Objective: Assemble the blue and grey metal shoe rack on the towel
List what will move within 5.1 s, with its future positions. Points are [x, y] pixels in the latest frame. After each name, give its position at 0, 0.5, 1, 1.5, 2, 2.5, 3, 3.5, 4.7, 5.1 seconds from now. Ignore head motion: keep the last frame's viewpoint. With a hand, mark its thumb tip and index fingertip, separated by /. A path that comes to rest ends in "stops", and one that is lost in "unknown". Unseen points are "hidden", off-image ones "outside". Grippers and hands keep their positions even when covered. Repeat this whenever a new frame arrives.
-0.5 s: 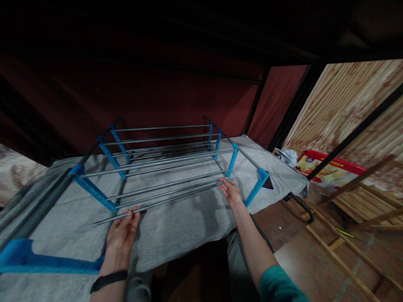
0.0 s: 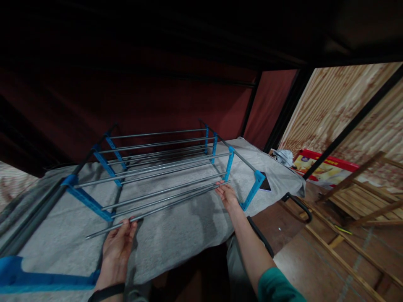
grey metal rod: [167, 206] [168, 207] [168, 208] [168, 206] [180, 200] [186, 197] [171, 197] [165, 197] [175, 199] [178, 200]
left hand: [131, 222]/[124, 225] [122, 223]/[126, 221] [130, 224]/[127, 224] [130, 223]/[123, 220] [155, 209]/[152, 207] [167, 201]/[161, 206] [164, 198]/[162, 199] [168, 196]/[164, 196] [136, 198]/[146, 198] [100, 210]/[110, 206]
right hand: [219, 185]/[223, 184] [228, 183]/[224, 184] [222, 185]/[225, 185] [220, 187]/[225, 188] [216, 189]/[220, 190] [216, 192]/[220, 190] [223, 192]/[224, 189] [220, 195]/[221, 192] [229, 192]/[233, 191] [230, 194]/[234, 190]

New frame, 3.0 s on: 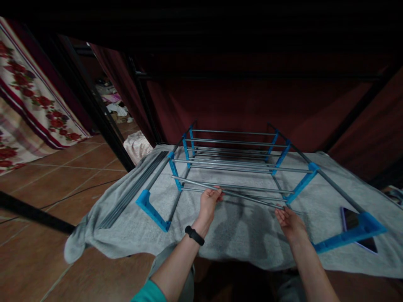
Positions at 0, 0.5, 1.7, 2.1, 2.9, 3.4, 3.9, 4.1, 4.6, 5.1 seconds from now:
grey metal rod: [225, 191] [221, 188] [229, 194] [231, 196] [227, 193] [224, 187] [213, 181] [207, 179] [201, 177] [199, 173]
left hand: [223, 190]/[219, 190] [228, 190]/[223, 188] [203, 181]/[208, 183] [180, 179]/[185, 179] [201, 180]/[199, 181] [227, 186]/[222, 184] [234, 189]/[230, 186] [235, 189]/[231, 186] stops
right hand: [282, 210]/[284, 208] [276, 212]/[279, 209] [290, 214]/[297, 215] [291, 217]/[299, 216] [290, 213]/[298, 214] [287, 210]/[293, 212] [273, 207]/[280, 210] [265, 206]/[271, 208] [260, 207]/[264, 204] [253, 207]/[257, 205]

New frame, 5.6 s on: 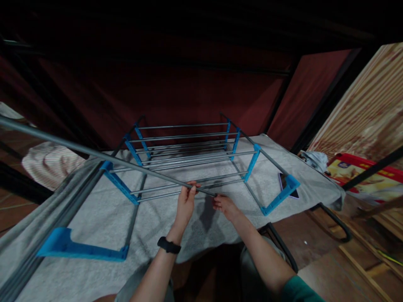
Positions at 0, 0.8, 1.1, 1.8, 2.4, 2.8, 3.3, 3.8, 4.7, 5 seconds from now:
grey metal rod: [154, 174] [212, 160] [200, 184] [193, 200] [196, 199] [196, 198] [193, 200] [193, 200] [204, 197] [207, 196]
left hand: [195, 186]/[195, 184] [186, 196]/[189, 188] [176, 203]/[181, 196] [178, 210]/[179, 207] [181, 207]/[180, 209] [182, 206]/[181, 209] [180, 208]/[176, 208] [182, 205]/[181, 205] [169, 207]/[171, 206] [156, 206]/[157, 203]
right hand: [213, 199]/[216, 197] [224, 187]/[223, 185] [235, 182]/[234, 179] [247, 176]/[248, 178] [252, 176]/[250, 178] [250, 176]/[251, 180] [249, 178]/[250, 179] [249, 182]/[255, 179] [252, 189]/[257, 183] [253, 191]/[258, 185]

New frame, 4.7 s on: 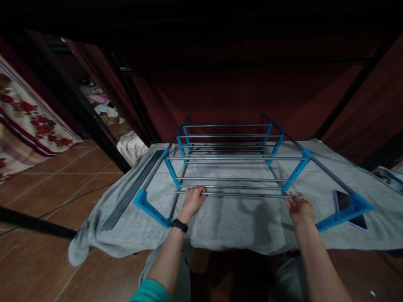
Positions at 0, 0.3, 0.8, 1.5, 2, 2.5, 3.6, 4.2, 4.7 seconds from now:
grey metal rod: [236, 195] [239, 194] [242, 195] [237, 193] [230, 189] [224, 188] stops
left hand: [204, 196]/[205, 195] [194, 192]/[195, 190] [186, 190]/[182, 185] [181, 188]/[181, 185] [183, 187]/[184, 183] unknown
right hand: [292, 199]/[301, 194] [293, 202]/[302, 196] [296, 202]/[305, 197] [296, 200]/[302, 195] [292, 190]/[296, 192] [291, 189]/[290, 189] [285, 186]/[287, 187] [286, 188]/[289, 187] [290, 187]/[291, 191]

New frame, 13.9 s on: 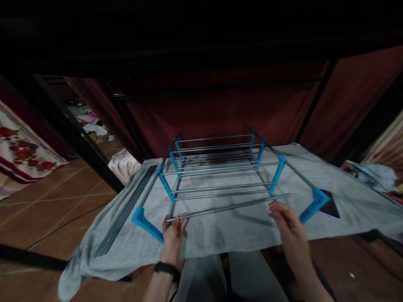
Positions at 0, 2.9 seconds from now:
grey metal rod: [225, 208] [212, 243]
left hand: [180, 219]/[170, 215] [193, 221]/[187, 202]

